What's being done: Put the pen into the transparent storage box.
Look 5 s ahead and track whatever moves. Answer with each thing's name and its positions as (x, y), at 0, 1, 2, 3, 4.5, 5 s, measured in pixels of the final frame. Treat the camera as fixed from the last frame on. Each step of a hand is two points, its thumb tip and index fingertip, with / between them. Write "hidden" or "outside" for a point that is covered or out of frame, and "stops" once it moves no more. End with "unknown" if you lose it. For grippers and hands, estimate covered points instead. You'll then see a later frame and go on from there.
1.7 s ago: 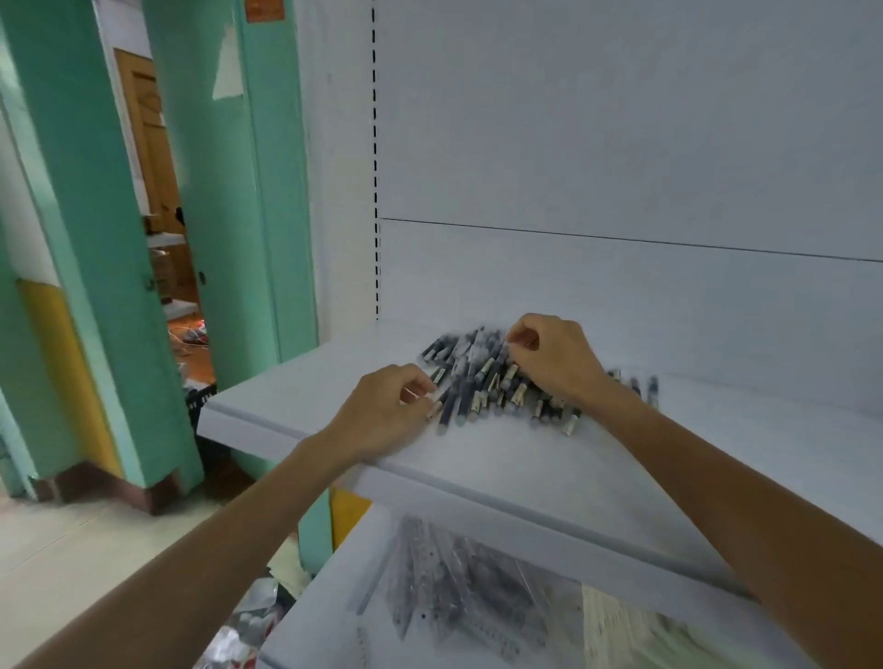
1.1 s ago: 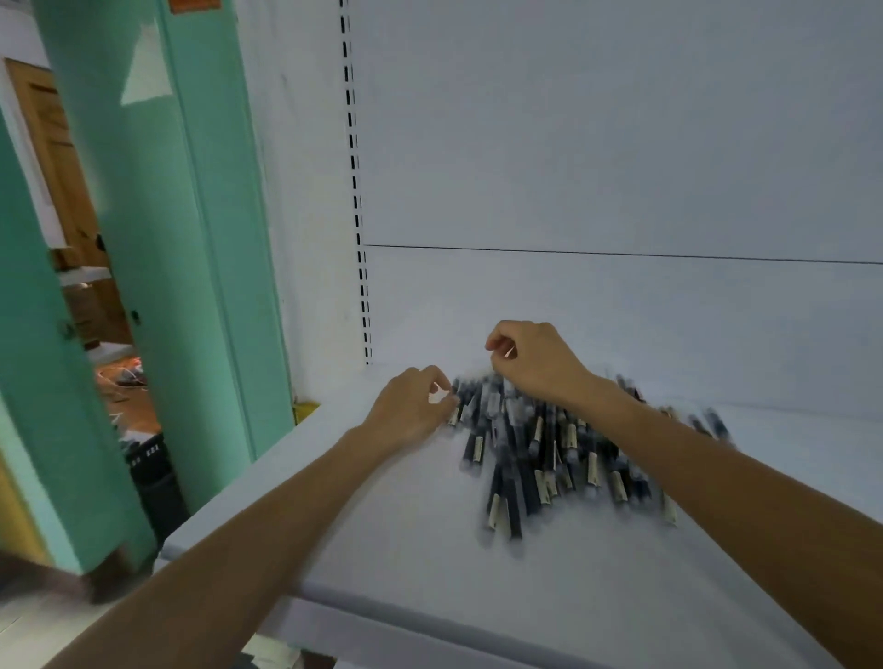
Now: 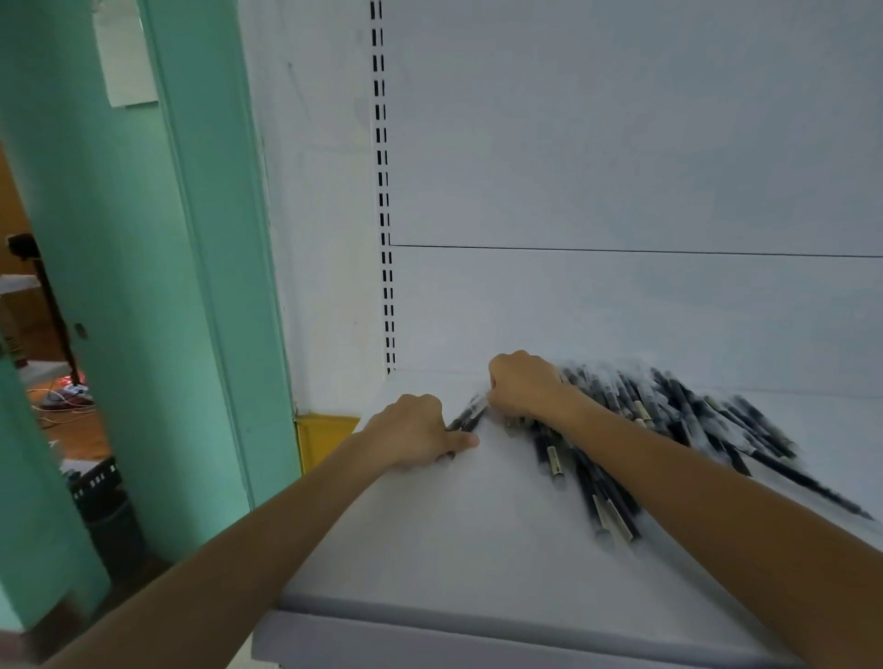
black pen with clear cap: hidden (529, 395) hidden outside hidden hidden
black pen with clear cap: (461, 419) (473, 417) outside outside outside outside
black pen with clear cap: (469, 425) (478, 417) outside outside outside outside
left hand: (476, 434)/(443, 459) (452, 433)/(454, 432) outside outside outside outside
right hand: (503, 388)/(507, 392) (523, 362)/(519, 372) unknown

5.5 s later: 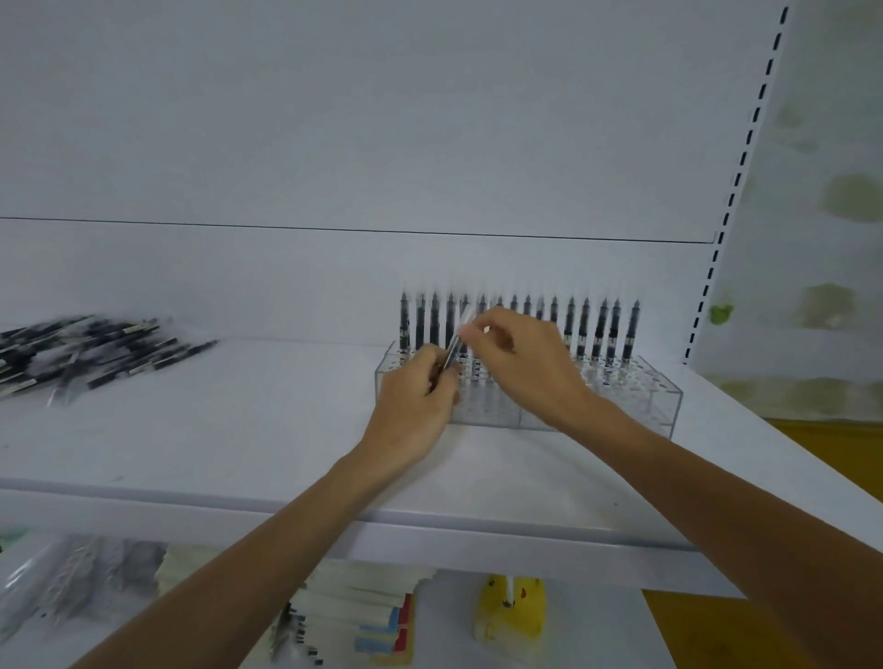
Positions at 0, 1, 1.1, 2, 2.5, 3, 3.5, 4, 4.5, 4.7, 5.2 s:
black pen with clear cap: (447, 357) (510, 328) (511, 329) hidden hidden hidden hidden hidden hidden hidden hidden
black pen with clear cap: hidden hidden hidden hidden hidden hidden hidden outside outside outside (122, 413)
black pen with clear cap: hidden hidden hidden hidden hidden hidden hidden outside outside outside (22, 388)
left hand: (452, 362)/(459, 374) (497, 442)/(506, 424) (496, 445)/(505, 429) outside outside outside outside outside outside outside (43, 397)/(3, 404)
right hand: (461, 327)/(466, 336) (511, 307)/(513, 271) (522, 312)/(520, 268) outside outside outside outside outside outside outside (138, 371)/(168, 332)

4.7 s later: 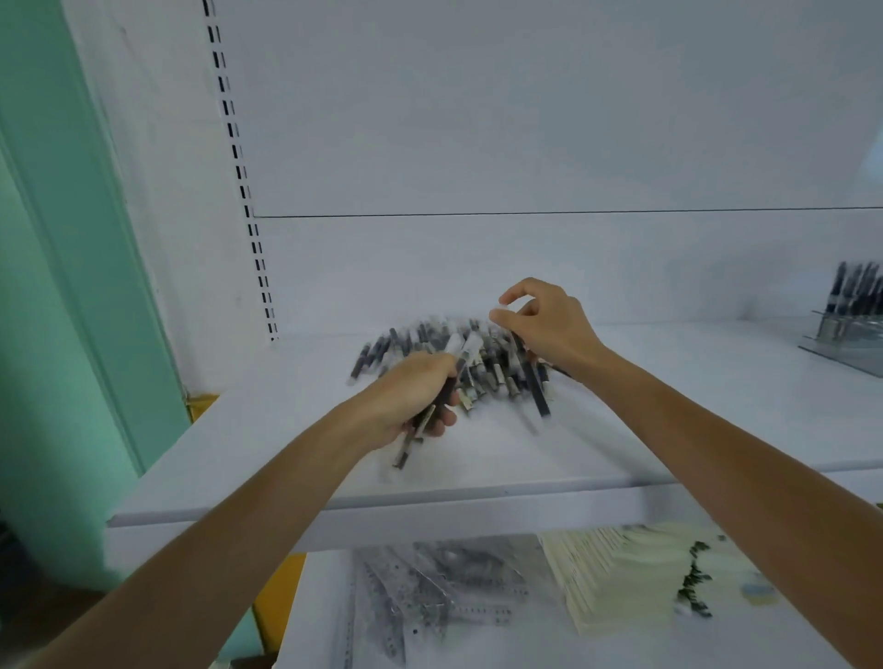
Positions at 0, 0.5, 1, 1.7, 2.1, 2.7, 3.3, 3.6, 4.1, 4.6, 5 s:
black pen with clear cap: (528, 367) (817, 392) outside outside outside outside hidden hidden hidden hidden hidden
black pen with clear cap: (441, 396) (769, 378) outside outside outside outside outside outside hidden hidden hidden
black pen with clear cap: (424, 411) (729, 423) outside outside outside outside outside outside outside outside outside
left hand: (450, 368)/(458, 387) (782, 384)/(774, 393) outside outside outside outside outside outside outside outside outside
right hand: (492, 307)/(500, 299) (799, 352)/(798, 314) outside outside outside outside outside outside outside outside outside

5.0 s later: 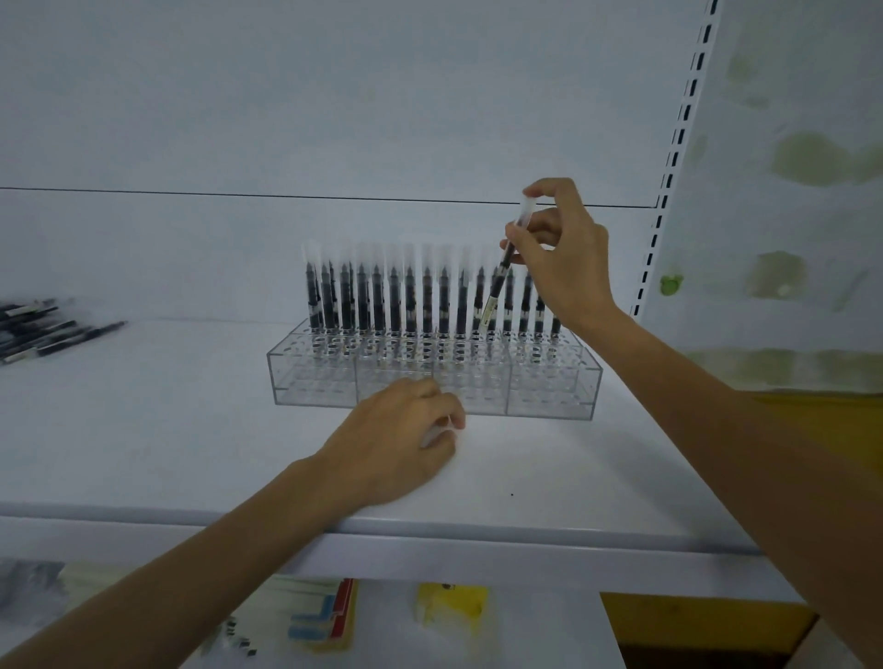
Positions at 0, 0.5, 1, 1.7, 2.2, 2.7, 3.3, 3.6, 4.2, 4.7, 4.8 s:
black pen with clear cap: (505, 265) (477, 304) hidden hidden hidden hidden hidden hidden hidden hidden hidden
left hand: (458, 422)/(471, 413) (455, 421)/(470, 411) (49, 413)/(75, 402) outside outside outside outside outside outside outside outside
right hand: (514, 225)/(525, 199) (485, 297)/(478, 237) (210, 333)/(188, 274) outside outside outside outside outside outside outside outside

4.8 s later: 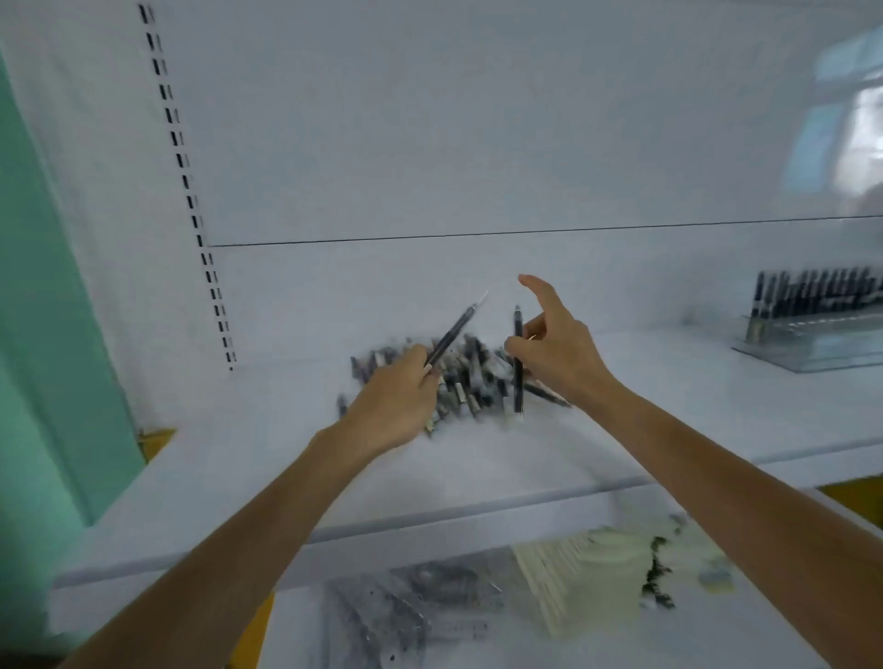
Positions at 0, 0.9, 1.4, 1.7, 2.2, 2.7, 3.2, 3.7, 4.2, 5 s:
black pen with clear cap: (519, 353) outside outside outside outside outside outside hidden hidden hidden
black pen with clear cap: (450, 337) outside outside outside outside outside outside outside outside outside
left hand: (434, 365)/(432, 380) outside outside outside outside outside outside outside outside outside
right hand: (511, 337)/(516, 273) outside outside outside outside outside outside outside outside outside

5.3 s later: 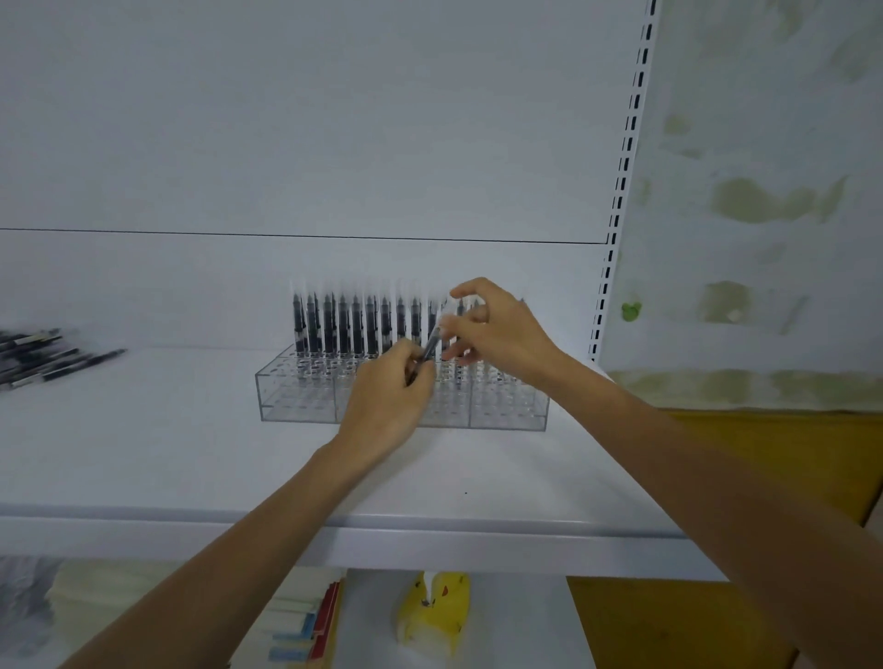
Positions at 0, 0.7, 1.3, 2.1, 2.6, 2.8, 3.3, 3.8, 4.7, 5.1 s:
black pen with clear cap: (430, 345) (518, 293) (491, 330) hidden hidden hidden hidden hidden hidden hidden
left hand: (433, 356)/(434, 369) (470, 448)/(474, 429) (470, 444)/(473, 425) outside outside outside outside outside outside outside
right hand: (442, 318)/(446, 296) (530, 266)/(546, 218) (504, 333)/(493, 274) (53, 374)/(45, 323) outside outside outside outside outside outside

